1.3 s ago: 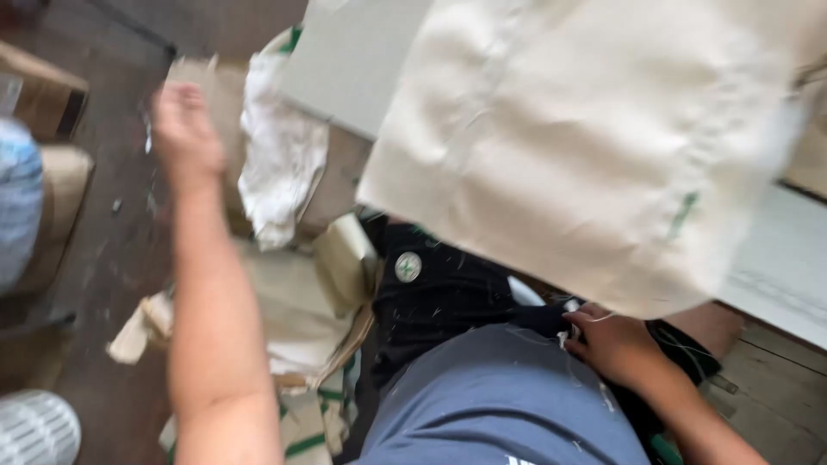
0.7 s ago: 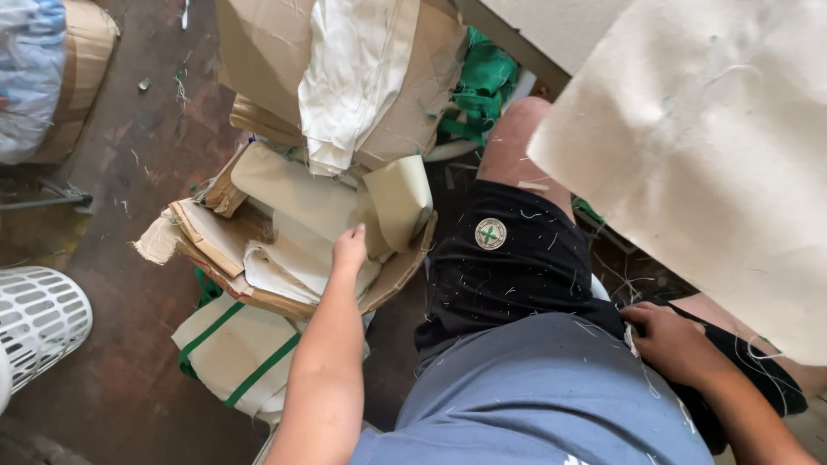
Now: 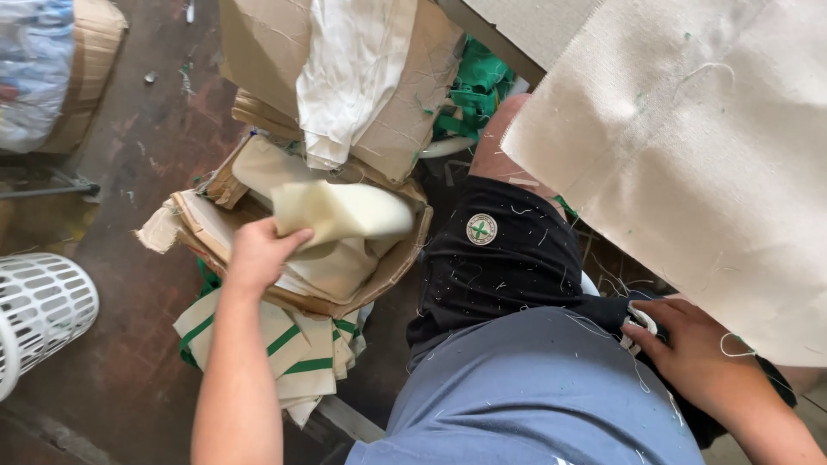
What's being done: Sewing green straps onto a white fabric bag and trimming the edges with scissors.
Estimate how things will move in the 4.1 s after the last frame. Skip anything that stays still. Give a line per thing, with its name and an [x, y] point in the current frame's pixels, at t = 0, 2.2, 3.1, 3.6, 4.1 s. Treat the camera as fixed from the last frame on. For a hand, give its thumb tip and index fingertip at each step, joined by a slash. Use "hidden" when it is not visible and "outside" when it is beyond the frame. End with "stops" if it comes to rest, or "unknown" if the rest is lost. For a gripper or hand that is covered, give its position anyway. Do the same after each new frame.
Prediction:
pale yellow fabric sheet: [339, 213] hidden outside outside [823, 93]
right hand: [628, 324]/[630, 308] outside outside/[794, 373] [757, 327]/[752, 318] [769, 337]/[746, 304]

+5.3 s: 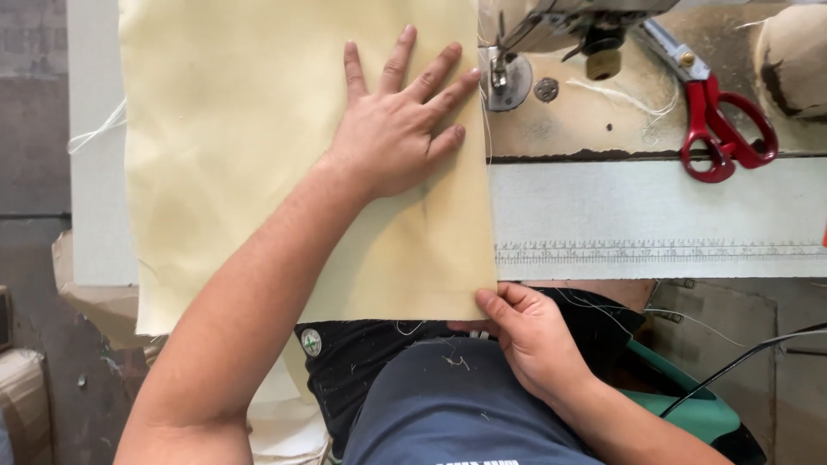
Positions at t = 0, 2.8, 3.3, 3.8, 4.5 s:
pale yellow fabric sheet: [304, 136] [321, 75] stops
white hemmed fabric strip: hidden [198, 268] [207, 258] [70, 313] [305, 325]
left hand: [468, 126]/[480, 68] [240, 304]/[237, 302] [276, 278]/[275, 286] [65, 393]/[69, 394] [262, 444]/[266, 442]

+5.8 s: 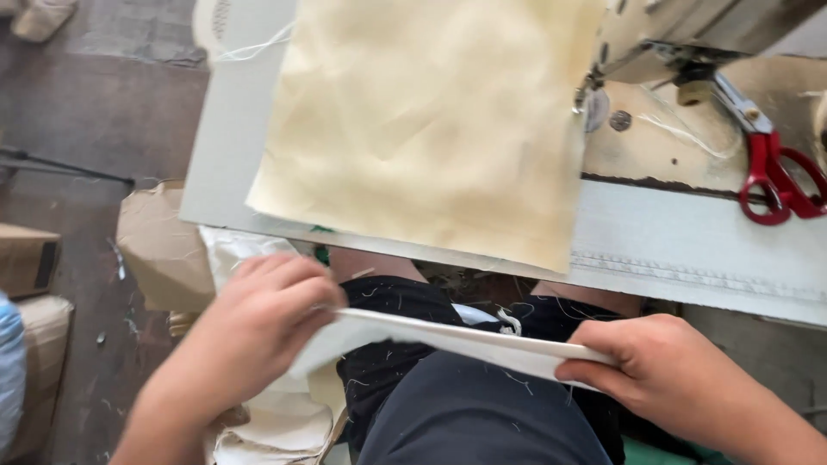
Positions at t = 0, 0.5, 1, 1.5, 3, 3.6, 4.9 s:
pale yellow fabric sheet: [433, 110] [433, 110] [433, 110] [433, 110] [437, 62] [442, 21] [440, 30]
white hemmed fabric strip: [446, 342] [429, 166] [421, 160] [411, 170] [409, 167] [415, 122] [417, 117]
left hand: [335, 314]/[330, 315] [263, 64]/[269, 38] [297, 90]/[298, 55] [291, 96]/[291, 57] [554, 201]/[571, 156] [563, 162]/[577, 107] [547, 164]/[555, 130]
right hand: [562, 373]/[596, 375] [604, 178]/[616, 193] [580, 238]/[581, 238] [570, 254]/[565, 252] [556, 249]/[570, 185] [557, 208]/[571, 138] [569, 207]/[567, 198]

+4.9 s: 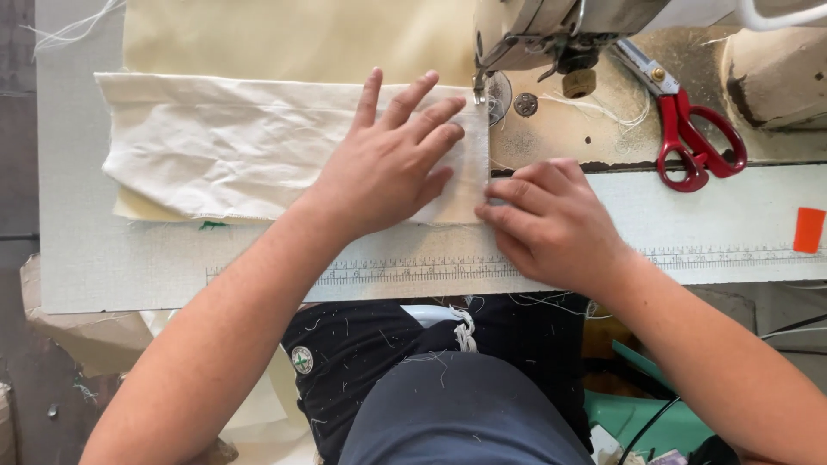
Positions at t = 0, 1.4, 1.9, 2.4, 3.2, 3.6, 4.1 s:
white canvas bag with green straps: hidden hidden hidden outside [78, 158] [73, 169] [70, 168]
pale yellow fabric sheet: [297, 39] outside [250, 45] [230, 127] [259, 221] [267, 218] [264, 215]
white hemmed fabric strip: [295, 149] [270, 41] [321, 139] [361, 217] [419, 238] [425, 226] [431, 246]
left hand: [457, 172]/[459, 131] [473, 87]/[474, 1] unknown
right hand: [486, 220]/[482, 211] [645, 188]/[610, 142] unknown

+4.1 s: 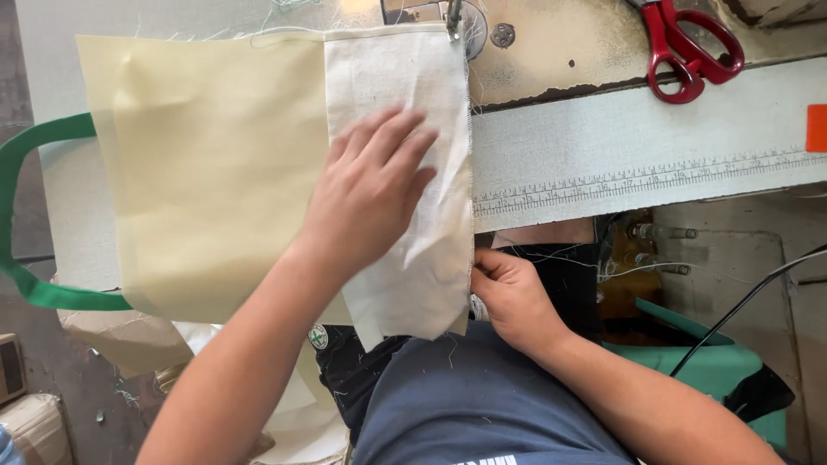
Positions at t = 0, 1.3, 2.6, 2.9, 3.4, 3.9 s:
white canvas bag with green straps: [39, 136] [64, 120] [52, 121] [61, 101] [40, 100] [18, 116]
pale yellow fabric sheet: [239, 174] [276, 196] [238, 157] [235, 138] [264, 168] [233, 159]
white hemmed fabric strip: [413, 194] [412, 166] [413, 174] [405, 157] [411, 138] [427, 128]
left hand: [433, 168]/[433, 134] [298, 134]/[269, 53] [463, 184]/[448, 105] [460, 188]/[444, 99] [304, 109]/[271, 28] [67, 257]/[106, 223]
right hand: [454, 266]/[443, 265] [469, 266]/[457, 257] [492, 277]/[479, 274] [468, 210]/[466, 167] [468, 176]/[460, 129] [478, 181]/[467, 128]

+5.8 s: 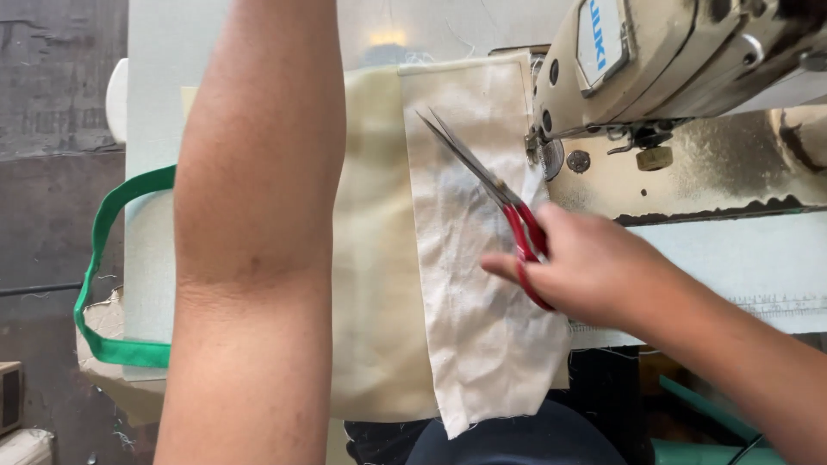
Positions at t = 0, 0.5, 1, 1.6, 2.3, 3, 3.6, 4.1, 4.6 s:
white canvas bag with green straps: [110, 207] [110, 207] [110, 207] [142, 236] [166, 302] [188, 305] [189, 306] [197, 295] [201, 232]
pale yellow fabric sheet: [372, 245] [372, 245] [372, 245] [328, 277] [317, 208] [351, 259] [349, 261] [346, 229] [344, 176]
white hemmed fabric strip: [485, 245] [485, 245] [485, 245] [485, 257] [472, 205] [482, 222] [480, 217] [474, 193] [471, 142]
red-handled scissors: [514, 213] [463, 150] [727, 256] [720, 235] stops
right hand: [485, 263]/[539, 269] [434, 203]/[495, 206] [693, 313]/[746, 328] [561, 345]/[554, 295] [534, 294]/[527, 237] [559, 359]/[552, 334] [552, 376]/[549, 341] [559, 370]/[547, 335] [550, 312]/[536, 276]

